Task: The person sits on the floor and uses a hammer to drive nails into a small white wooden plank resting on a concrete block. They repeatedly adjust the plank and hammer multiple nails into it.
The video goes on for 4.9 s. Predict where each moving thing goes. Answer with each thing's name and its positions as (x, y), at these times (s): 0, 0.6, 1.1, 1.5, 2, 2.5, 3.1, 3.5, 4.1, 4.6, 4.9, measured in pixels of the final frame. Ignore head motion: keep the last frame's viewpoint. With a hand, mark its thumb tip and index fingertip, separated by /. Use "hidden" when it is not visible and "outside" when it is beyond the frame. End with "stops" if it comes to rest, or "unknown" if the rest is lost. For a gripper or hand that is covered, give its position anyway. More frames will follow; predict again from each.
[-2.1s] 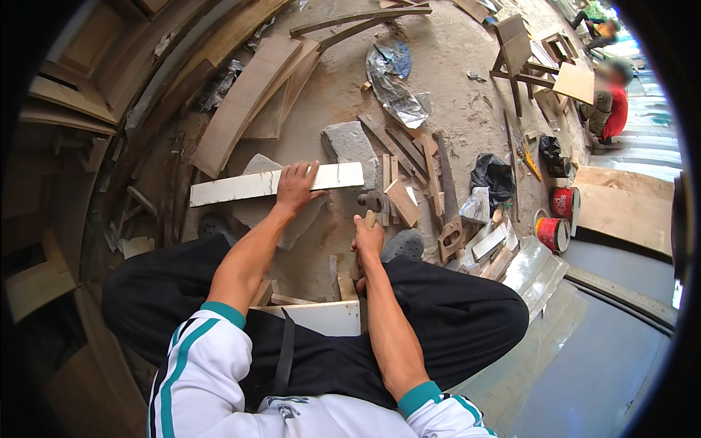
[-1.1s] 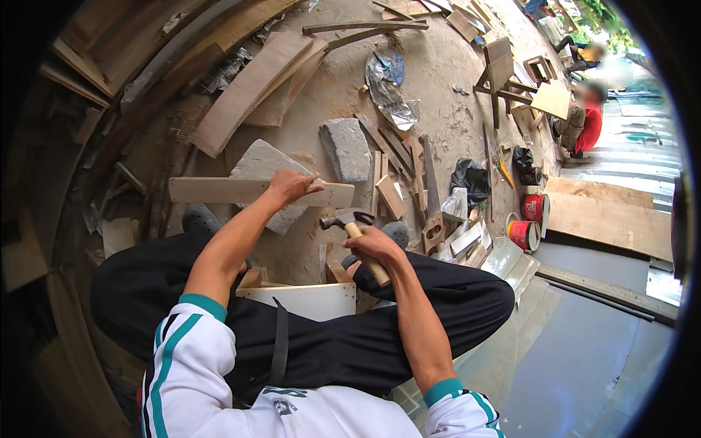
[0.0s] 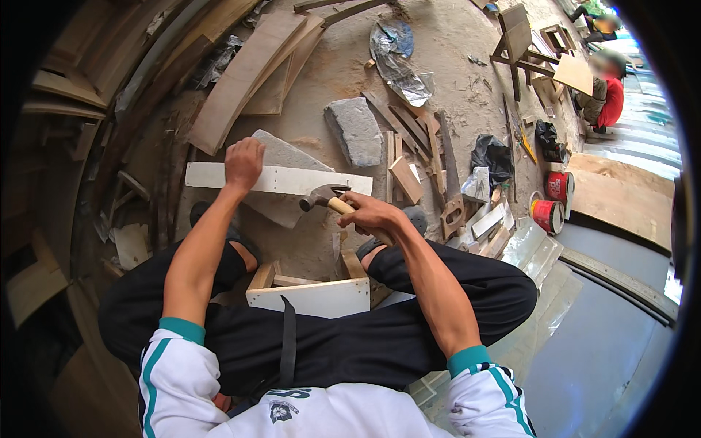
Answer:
white wooden plank: (279, 181) (271, 185) (276, 191) (275, 196) (274, 214) (277, 217) (260, 221) (244, 220) (259, 212) (266, 211) (266, 211)
claw hammer with wooden handle: (345, 208) (346, 198) (358, 199) (350, 197) (350, 206) (356, 208) (339, 221) (310, 200) (324, 200) (339, 194) (329, 194)
left hand: (268, 154)/(262, 145) (257, 197)/(256, 169) (259, 205)/(255, 179) (269, 211)/(248, 193) (275, 221)/(253, 209) (282, 223)/(259, 212) (267, 210)/(237, 207) (244, 209)/(222, 211) (260, 203)/(239, 193) (344, 210)/(338, 187) (351, 194)/(343, 194)
right hand: (340, 222)/(341, 213) (344, 211)/(343, 195) (355, 210)/(357, 195) (344, 204)/(360, 205) (344, 210)/(363, 214) (352, 211)/(368, 217) (346, 231)/(358, 235) (324, 206)/(330, 210) (334, 196)/(341, 201) (331, 156)/(348, 169) (365, 152)/(351, 154)

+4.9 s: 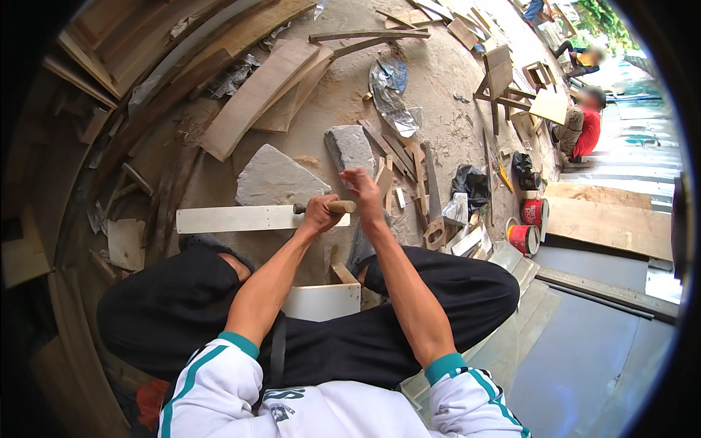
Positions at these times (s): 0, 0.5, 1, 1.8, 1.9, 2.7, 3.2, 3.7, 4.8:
claw hammer with wooden handle: (326, 207) (319, 209) (323, 208) (308, 195) (309, 199) (313, 206) (314, 204) (313, 206) (290, 208)
left hand: (346, 208)/(338, 208) (336, 205)/(327, 209) (331, 204)/(324, 208) (318, 199)/(310, 198) (319, 201)/(310, 201) (324, 207)/(317, 207) (323, 206)/(317, 205) (322, 203)/(318, 202) (313, 207)/(313, 203)
right hand: (364, 168)/(351, 170) (390, 171)/(376, 156) (380, 170)/(378, 155) (339, 165)/(316, 160) (363, 163)/(336, 156) (378, 158)/(346, 147) (393, 147)/(376, 130) (342, 161)/(327, 148) (345, 152)/(341, 130)

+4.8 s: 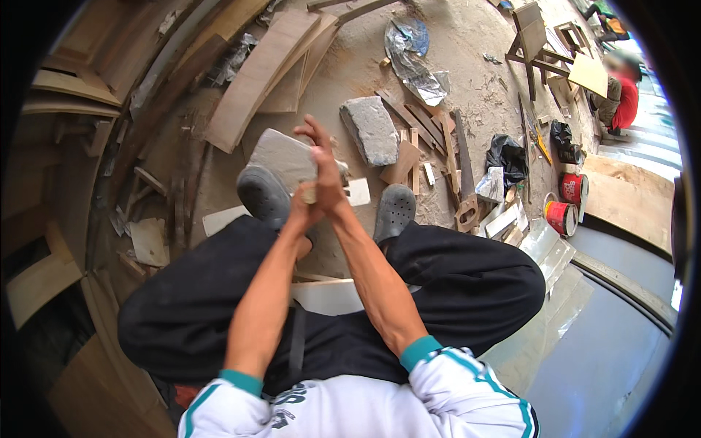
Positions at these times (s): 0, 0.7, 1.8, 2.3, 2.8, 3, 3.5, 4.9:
claw hammer with wooden handle: (311, 195) (326, 191) (319, 221) (328, 190) (330, 186) (332, 187) (336, 187) (326, 189)
left hand: (336, 193)/(336, 187) (341, 195)/(339, 198) (336, 213)/(331, 208) (344, 198)/(336, 195) (344, 190)/(340, 187) (347, 193)/(339, 189) (352, 190)/(343, 186) (341, 195)/(336, 189)
right hand: (359, 140)/(354, 113) (320, 177)/(315, 161) (347, 171)/(335, 145) (394, 142)/(384, 118) (353, 152)/(344, 134) (404, 134)/(393, 116) (422, 107)/(415, 95) (364, 136)/(356, 110)

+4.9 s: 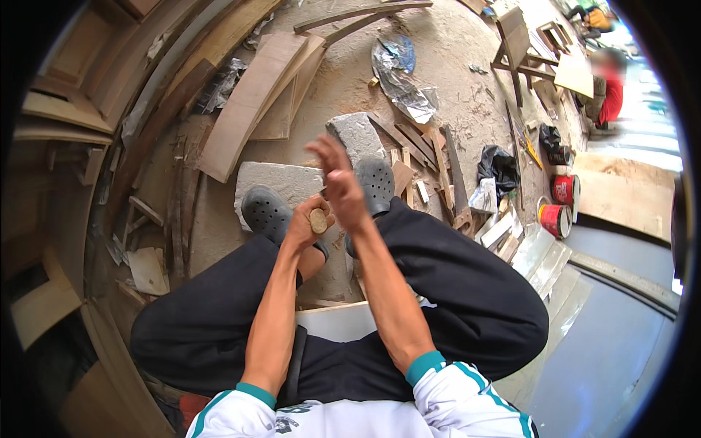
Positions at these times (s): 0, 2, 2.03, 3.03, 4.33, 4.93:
white wooden plank: (290, 230) (290, 230) (290, 230) (282, 225) (285, 222) (274, 210)
claw hammer with wooden handle: (318, 215) (318, 212) (317, 213) (334, 204) (352, 178) (329, 197)
left hand: (333, 219)/(328, 213) (249, 240)/(244, 229) (246, 241)/(241, 230) (247, 227)/(257, 230) (253, 230)/(250, 238) (242, 219)/(238, 219)
right hand: (353, 162)/(343, 135) (307, 214)/(308, 208) (306, 214)/(307, 209) (356, 215)/(352, 201) (357, 189)/(370, 193) (346, 202)/(349, 197)

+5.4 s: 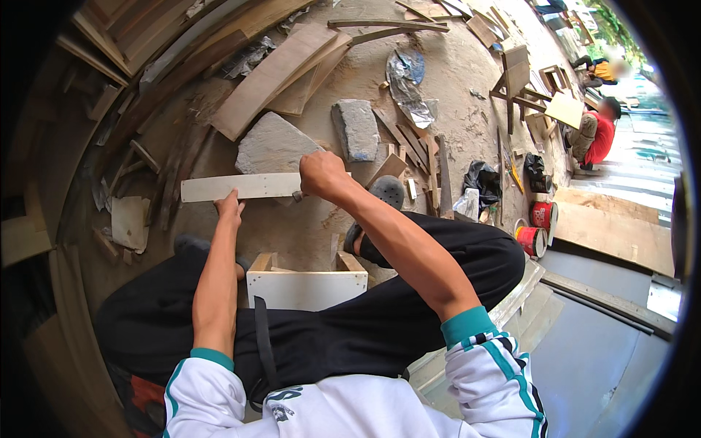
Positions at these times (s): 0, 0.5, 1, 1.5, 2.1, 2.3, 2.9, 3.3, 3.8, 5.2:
white wooden plank: (266, 185) (266, 185) (266, 185) (265, 187) (263, 192) (260, 194) (287, 162) (306, 144) (344, 122) (265, 175)
claw hammer with wooden handle: (309, 185) (310, 181) (322, 180) (329, 175) (337, 177) (339, 176) (448, 124) (486, 124) (507, 105) (413, 122)
left hand: (236, 189)/(227, 187) (237, 189)/(232, 185) (232, 182)/(219, 192) (260, 208)/(245, 173) (262, 211)/(245, 182) (264, 214)/(248, 184) (267, 183)/(263, 196) (273, 157)/(295, 188) (317, 179)/(316, 158) (290, 197)/(275, 189)
right hand: (310, 185)/(312, 178) (311, 175)/(311, 176) (334, 181)/(335, 174) (344, 185)/(349, 179) (342, 190)/(353, 182) (340, 187)/(357, 185) (432, 135)/(439, 147) (463, 125)/(460, 135) (474, 112)/(478, 115) (423, 150)/(431, 135)

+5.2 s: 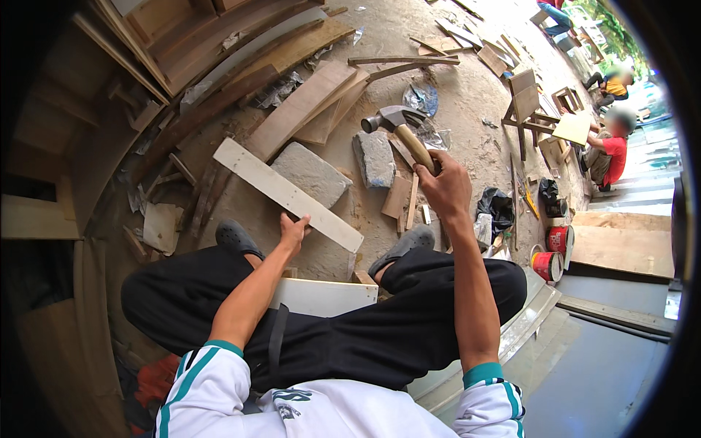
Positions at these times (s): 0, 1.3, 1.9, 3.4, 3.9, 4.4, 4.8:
white wooden plank: (288, 195) (332, 210) (331, 203) (321, 204) stops
claw hammer with wooden handle: (412, 142) (381, 189) (323, 197) (307, 180) (298, 178) (299, 180) (316, 186)
left hand: (310, 216)/(297, 209) (349, 230)/(342, 228) (302, 187)/(301, 182) (325, 188)/(318, 176) (317, 187)/(313, 175) (325, 181)/(322, 179) (328, 184)/(319, 178)
right hand: (421, 167)/(429, 153) (393, 209)/(400, 194) (334, 198)/(337, 187) (314, 173)/(317, 174) (309, 178)/(307, 177) (302, 183)/(306, 181) (260, 167)/(266, 128)

